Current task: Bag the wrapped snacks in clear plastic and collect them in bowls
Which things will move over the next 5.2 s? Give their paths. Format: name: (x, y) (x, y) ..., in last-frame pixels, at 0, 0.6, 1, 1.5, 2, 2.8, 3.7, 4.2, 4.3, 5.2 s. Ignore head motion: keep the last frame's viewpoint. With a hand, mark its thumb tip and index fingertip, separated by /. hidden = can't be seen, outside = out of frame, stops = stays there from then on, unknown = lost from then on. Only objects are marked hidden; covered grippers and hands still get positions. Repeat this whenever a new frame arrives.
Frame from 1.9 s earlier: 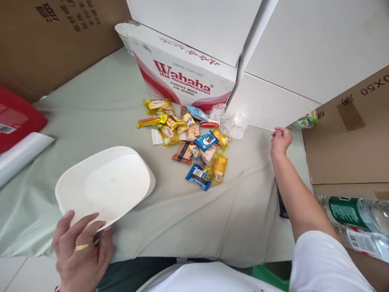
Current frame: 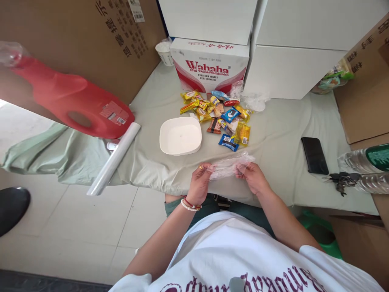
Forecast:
clear plastic wrap sheet: (229, 166) (226, 170) (225, 174) (221, 173) (228, 177) (235, 174) (230, 178) (236, 183) (235, 179) (239, 169)
yellow wrapped snack: (243, 133) (243, 133) (243, 133) (243, 133) (243, 133) (243, 133) (227, 171) (233, 172) stops
left hand: (214, 168)/(213, 169) (210, 163)/(212, 162) (207, 160)/(207, 168) (205, 173)/(200, 166) (212, 188)/(219, 187) (210, 174)/(207, 157) (210, 178)/(205, 159) (204, 197)/(222, 183) (204, 192)/(218, 176) (217, 158)/(209, 146)
right hand: (234, 164)/(235, 168) (242, 154)/(241, 160) (245, 158)/(242, 165) (238, 168)/(238, 164) (241, 164)/(243, 166) (265, 140)/(267, 148) (234, 172)/(227, 166) (250, 212)/(244, 187) (248, 206)/(240, 196) (244, 151)/(247, 146)

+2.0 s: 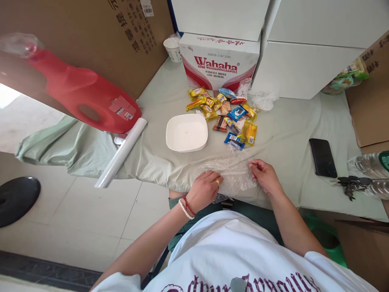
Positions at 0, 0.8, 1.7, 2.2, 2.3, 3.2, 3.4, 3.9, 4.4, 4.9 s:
clear plastic wrap sheet: (234, 175) (241, 172) (236, 177) (243, 182) (242, 178) (246, 168) (246, 170) (244, 170) (240, 164) (223, 157)
yellow wrapped snack: (249, 133) (249, 133) (232, 170) (239, 171) (239, 171) (239, 171) (239, 171) (237, 163) (236, 162) (224, 158)
left hand: (217, 186)/(224, 186) (215, 172)/(212, 155) (214, 176)/(211, 157) (208, 195)/(227, 182) (209, 190)/(224, 174) (222, 156)/(215, 143) (222, 156)/(218, 150) (225, 160)/(227, 160) (235, 178)/(241, 167) (227, 183)/(232, 181)
right hand: (247, 163)/(248, 165) (273, 140)/(273, 148) (239, 171)/(232, 165) (254, 212)/(249, 187) (253, 206)/(245, 195) (251, 151)/(253, 145) (237, 154)/(232, 151) (234, 180)/(223, 171) (258, 170)/(259, 168) (221, 163)/(225, 159)

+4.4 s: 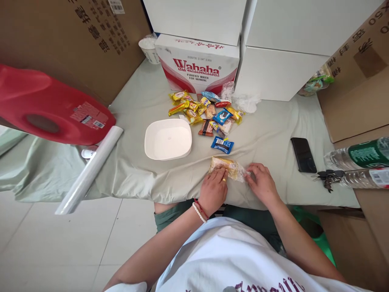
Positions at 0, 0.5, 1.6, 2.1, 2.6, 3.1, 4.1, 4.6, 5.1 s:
white square bowl: (168, 139) (168, 139) (192, 160) (274, 116) (275, 104) (275, 104) hidden hidden (277, 108)
clear plastic wrap sheet: (229, 170) (209, 166) (251, 99) (251, 99) (251, 99) (251, 99) hidden hidden (269, 103)
clear plastic wrap sheet: (227, 91) (227, 91) (227, 91) (227, 91) (227, 91) (231, 87) (187, 170) (190, 171) (194, 168)
yellow wrapped snack: (224, 167) (211, 165) (251, 99) (251, 99) (251, 99) (251, 99) hidden hidden (269, 103)
left hand: (225, 183)/(230, 171) (217, 189)/(222, 187) (166, 176)/(166, 170) (174, 168)/(174, 164) (172, 170)/(175, 167) (169, 171)/(171, 169) (180, 171)/(181, 170) (183, 174)/(185, 171) (182, 169)/(185, 166)
right hand: (247, 173)/(248, 170) (210, 169)/(214, 164) (205, 157)/(201, 152) (274, 142)/(272, 141) (252, 94)/(251, 96) (234, 96)/(233, 98) unknown

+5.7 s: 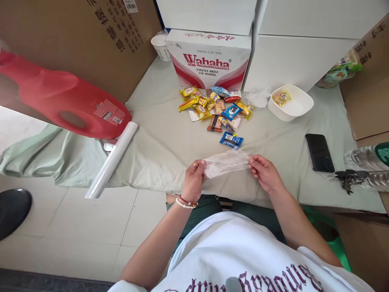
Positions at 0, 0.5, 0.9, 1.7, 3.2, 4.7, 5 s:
clear plastic wrap sheet: (227, 163) (236, 164) (234, 160) (226, 164) (220, 158) (213, 168) (213, 168)
left hand: (206, 160)/(205, 166) (213, 167)/(211, 169) (211, 166)/(205, 166) (210, 163)/(210, 161) (194, 157)/(192, 160) (198, 192)/(196, 156) (192, 170)/(195, 155)
right hand: (248, 159)/(251, 162) (258, 151)/(258, 154) (239, 163)/(237, 170) (231, 165)/(230, 171) (242, 145)/(246, 150) (231, 167)/(227, 154) (218, 126)/(219, 124)

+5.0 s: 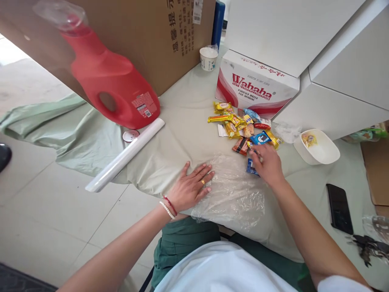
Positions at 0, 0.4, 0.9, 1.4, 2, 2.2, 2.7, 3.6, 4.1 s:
clear plastic wrap sheet: (232, 193) (232, 193) (230, 199) (230, 195) (236, 181) (238, 179) (237, 180) (236, 184) (240, 185)
yellow wrapped snack: (232, 129) (241, 126) (234, 179) (232, 185) (235, 184) (235, 184) (235, 184) (229, 183) (237, 183)
left hand: (210, 189)/(216, 173) (213, 197)/(212, 168) (213, 196)/(213, 169) (207, 195)/(213, 177) (214, 181)/(210, 186) (218, 171)/(212, 169) (221, 171)/(216, 164) (217, 179)/(217, 177) (230, 191)/(235, 177)
right hand: (250, 153)/(248, 149) (245, 128)/(245, 125) (236, 185)/(241, 171) (238, 196)/(237, 178) (264, 198)/(261, 203) (266, 183)/(268, 181) (240, 169)/(233, 168) (235, 195)/(220, 189) (257, 188)/(260, 185)

